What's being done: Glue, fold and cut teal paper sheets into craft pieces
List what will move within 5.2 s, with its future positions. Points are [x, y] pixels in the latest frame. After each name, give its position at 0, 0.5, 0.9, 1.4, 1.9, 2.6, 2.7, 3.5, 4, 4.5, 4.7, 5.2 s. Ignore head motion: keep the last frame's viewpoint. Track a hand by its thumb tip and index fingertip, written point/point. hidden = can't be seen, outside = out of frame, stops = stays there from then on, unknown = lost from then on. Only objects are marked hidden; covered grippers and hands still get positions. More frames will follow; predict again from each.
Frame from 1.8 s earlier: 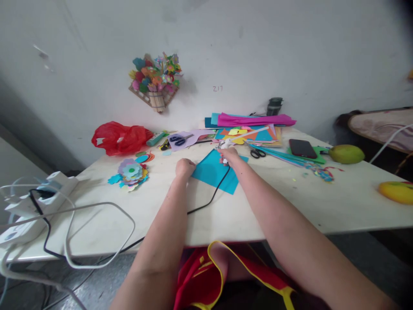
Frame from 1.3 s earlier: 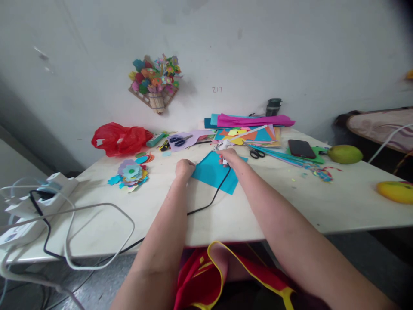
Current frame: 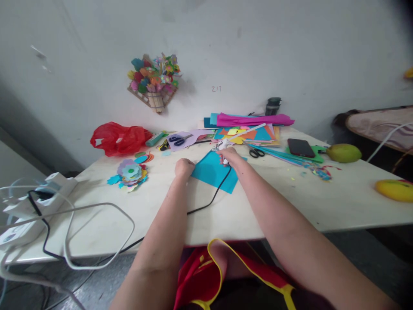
white hot glue gun: [223, 149] [221, 150] [221, 150] [221, 150] [220, 151] [218, 151] stops
left hand: [193, 168]/[194, 167] [193, 168]/[194, 166] [193, 168]/[194, 166] [193, 168]/[194, 166] [193, 167]/[194, 166] [194, 166]/[195, 165] [195, 165]/[195, 164] [190, 169]/[191, 167] [190, 168]/[190, 166] [190, 167]/[190, 166] [190, 167]/[190, 166] [185, 171]/[185, 169]
right hand: [214, 151]/[219, 154] [213, 152]/[218, 155] [212, 153]/[218, 155] [213, 152]/[218, 155] [212, 154]/[218, 156] [210, 154]/[216, 157] [210, 154]/[216, 157] [210, 153]/[215, 158] [208, 154]/[214, 158] [205, 156]/[211, 159] [205, 156]/[211, 159] [209, 155]/[214, 159]

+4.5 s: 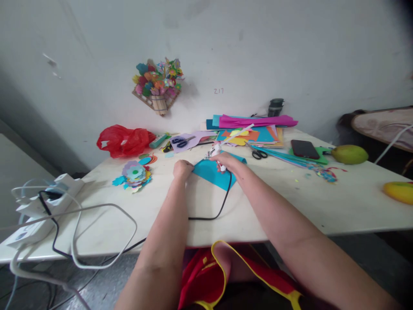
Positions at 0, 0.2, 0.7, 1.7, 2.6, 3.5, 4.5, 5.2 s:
white hot glue gun: [217, 153] [217, 153] [219, 153] [212, 155] [207, 158] [211, 155] [209, 158] [208, 159]
right hand: [208, 157]/[213, 161] [207, 158]/[213, 161] [212, 156]/[216, 161] [206, 159]/[212, 163] [201, 164]/[206, 166] [205, 160]/[210, 164] [203, 162]/[209, 165] [200, 163]/[207, 167]

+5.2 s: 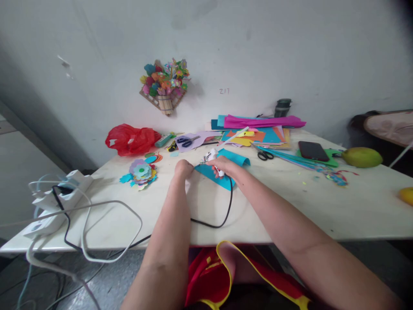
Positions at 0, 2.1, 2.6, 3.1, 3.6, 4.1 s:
white hot glue gun: [213, 158] [184, 142] [179, 157] [177, 161] [175, 166] [175, 166]
left hand: [192, 169]/[192, 169] [186, 159]/[182, 155] [176, 164]/[171, 160] unknown
right hand: [205, 163]/[212, 167] [208, 166]/[215, 151] [220, 175]/[221, 160] [228, 175]/[224, 161] [216, 168]/[220, 158] [212, 167]/[218, 157]

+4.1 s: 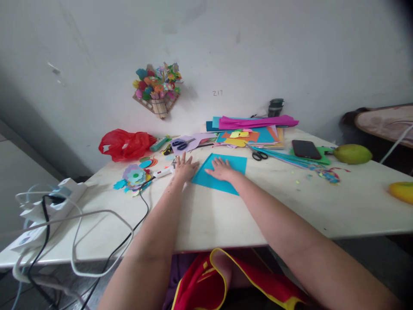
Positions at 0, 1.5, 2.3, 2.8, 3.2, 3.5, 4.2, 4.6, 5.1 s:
left hand: [198, 166]/[199, 163] [202, 168]/[205, 163] [203, 168]/[206, 164] [203, 168]/[205, 163] [199, 169]/[198, 158] [201, 171]/[198, 160] [198, 179]/[193, 163] [196, 169]/[197, 162] [206, 167]/[207, 163]

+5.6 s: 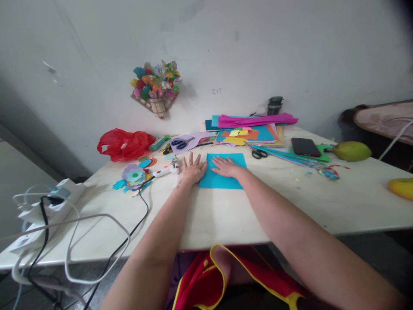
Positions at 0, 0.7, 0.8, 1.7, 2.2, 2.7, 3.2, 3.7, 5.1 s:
left hand: [207, 166]/[207, 162] [208, 164]/[207, 160] [207, 163]/[207, 160] [206, 162]/[207, 159] [206, 161]/[208, 157] [207, 158]/[209, 155] [205, 156]/[203, 150] [206, 159]/[202, 152] [205, 156]/[197, 151]

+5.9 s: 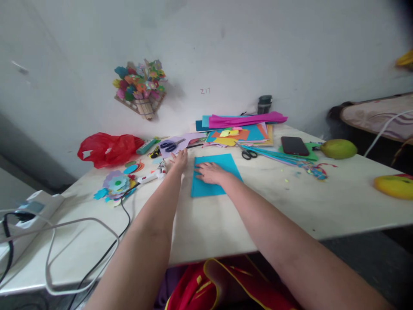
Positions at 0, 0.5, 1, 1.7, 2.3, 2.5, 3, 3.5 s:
right hand: [197, 176]/[194, 171] [197, 176]/[194, 171] [196, 176]/[194, 171] [196, 177]/[193, 171] [196, 173]/[198, 163] [197, 173]/[200, 163] [198, 169]/[202, 160] [201, 167]/[202, 160]

